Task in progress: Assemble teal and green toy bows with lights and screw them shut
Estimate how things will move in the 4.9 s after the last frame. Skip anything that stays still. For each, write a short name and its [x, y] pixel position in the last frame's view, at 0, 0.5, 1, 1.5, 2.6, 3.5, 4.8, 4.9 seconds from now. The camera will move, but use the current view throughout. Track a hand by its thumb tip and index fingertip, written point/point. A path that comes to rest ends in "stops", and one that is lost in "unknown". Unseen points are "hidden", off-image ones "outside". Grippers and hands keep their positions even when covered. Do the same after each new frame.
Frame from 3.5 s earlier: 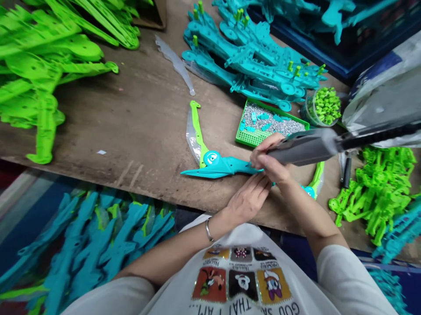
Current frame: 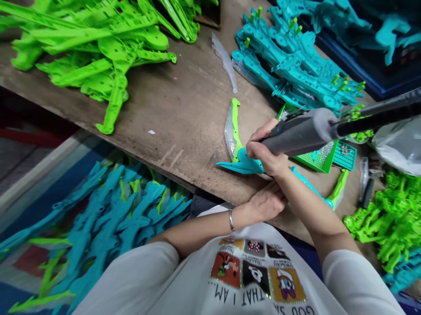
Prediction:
grey electric screwdriver: [297, 134] outside outside [397, 169] [395, 164] stops
teal toy bow with green limbs: [280, 170] [291, 177] [288, 181] [280, 181] stops
left hand: [284, 200]/[289, 195] [285, 198]/[296, 189] [289, 197]/[295, 174] [284, 181]/[291, 161] [277, 120]/[283, 107] [280, 119]/[284, 106] [288, 109]/[287, 113] [285, 131]/[282, 132]
right hand: [248, 144]/[251, 142] [325, 142]/[325, 132] [335, 167]/[344, 155] [329, 164]/[329, 148] [294, 110]/[290, 112] [293, 108]/[290, 108] [323, 119]/[319, 118] [354, 132]/[350, 127]

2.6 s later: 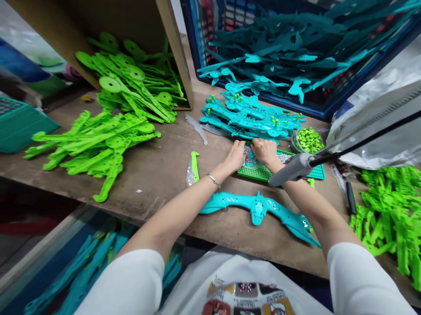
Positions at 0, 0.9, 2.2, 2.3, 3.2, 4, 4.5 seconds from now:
left hand: [245, 155]/[246, 144] [246, 153]/[247, 143] [246, 146]/[247, 148] [244, 163]/[244, 164] [273, 211]/[272, 193] [274, 212]/[274, 190] [274, 214]/[275, 187]
right hand: [254, 144]/[254, 146] [254, 143]/[253, 143] [274, 146]/[273, 145] [298, 149]/[297, 146] [303, 219]/[302, 217] [290, 211]/[288, 213] [285, 208]/[281, 210]

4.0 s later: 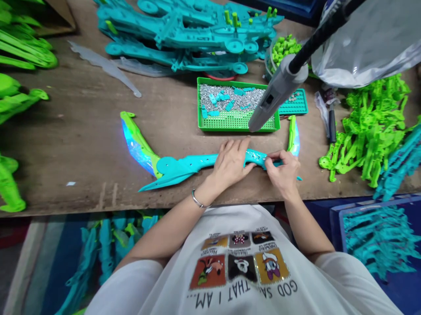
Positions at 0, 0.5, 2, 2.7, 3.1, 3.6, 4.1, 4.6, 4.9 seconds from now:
teal toy bow with green limbs: [239, 158] [239, 159] [248, 139] [231, 167] [224, 160] [223, 163] [216, 160] [202, 158] [203, 160]
left hand: [253, 163]/[250, 139] [254, 164]/[250, 136] [161, 155]/[158, 132] [197, 182]/[192, 151] [186, 161]/[183, 156] [248, 176]/[250, 158] [243, 162]/[240, 155] [262, 197]/[256, 185] [264, 186]/[262, 177]
right hand: [269, 158]/[268, 159] [264, 156]/[260, 158] [302, 158]/[308, 147] [276, 186]/[275, 186] [284, 182]/[288, 169] [262, 172]/[258, 159] [307, 182]/[352, 188] [303, 137]/[296, 140] [312, 139]/[303, 148]

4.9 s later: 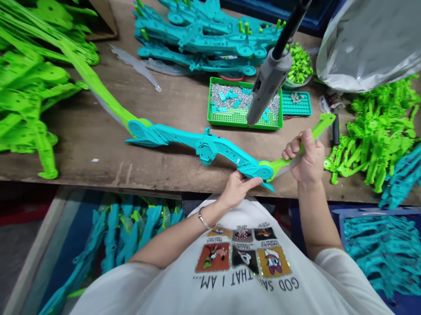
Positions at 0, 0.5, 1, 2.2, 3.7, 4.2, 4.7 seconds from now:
teal toy bow with green limbs: [209, 146] [214, 159] [225, 155] [232, 156] [199, 159] [212, 173] [216, 170]
small hammer with cloth-wrapped head: [335, 117] [335, 117] [335, 117] [335, 117] [335, 117] [336, 112] [352, 117]
left hand: [263, 178]/[262, 170] [275, 178]/[271, 171] [187, 170]/[192, 173] [174, 171]/[180, 170] [125, 157]/[135, 137] [155, 174]/[172, 168] [203, 171]/[200, 158]
right hand: [308, 130]/[301, 141] [314, 140]/[310, 147] [273, 140]/[284, 121] [110, 176]/[135, 161] [298, 178]/[298, 163] [329, 126]/[334, 120] [348, 128]/[353, 125]

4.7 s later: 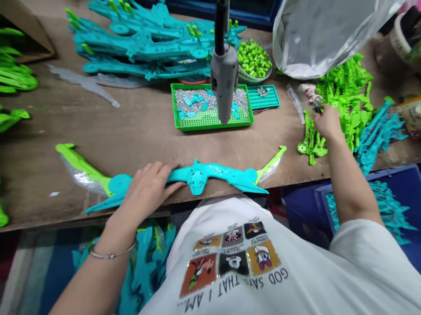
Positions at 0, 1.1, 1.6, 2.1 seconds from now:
teal toy bow with green limbs: [197, 177] [213, 219] [216, 218] [226, 217]
small hammer with cloth-wrapped head: [314, 101] [304, 202] [303, 182] hidden
left hand: [182, 181]/[176, 168] [208, 237]/[197, 227] [205, 231]/[200, 224] [210, 210]/[214, 209]
right hand: [314, 111]/[318, 108] [309, 223]/[308, 205] [305, 201]/[304, 183] unknown

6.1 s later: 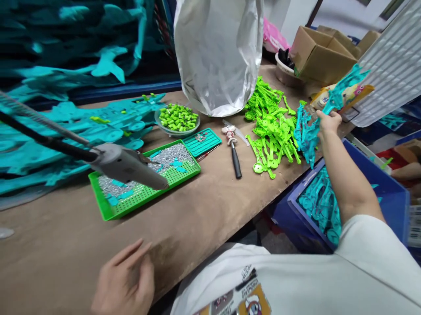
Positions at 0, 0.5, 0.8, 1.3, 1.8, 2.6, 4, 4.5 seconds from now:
teal bow shell half: hidden [226, 159] [187, 203] [194, 197] [201, 186] [160, 225] [158, 227] [162, 228]
thin red light wire: hidden hidden hidden [235, 191] [232, 197] [226, 208] [230, 213] [245, 189]
left hand: [150, 262]/[151, 242] [208, 238]/[186, 209] [150, 269]/[156, 250] [157, 260]/[159, 244] [167, 245]/[168, 231] [108, 292]/[109, 267] [140, 261]/[142, 241] [141, 264]/[139, 245]

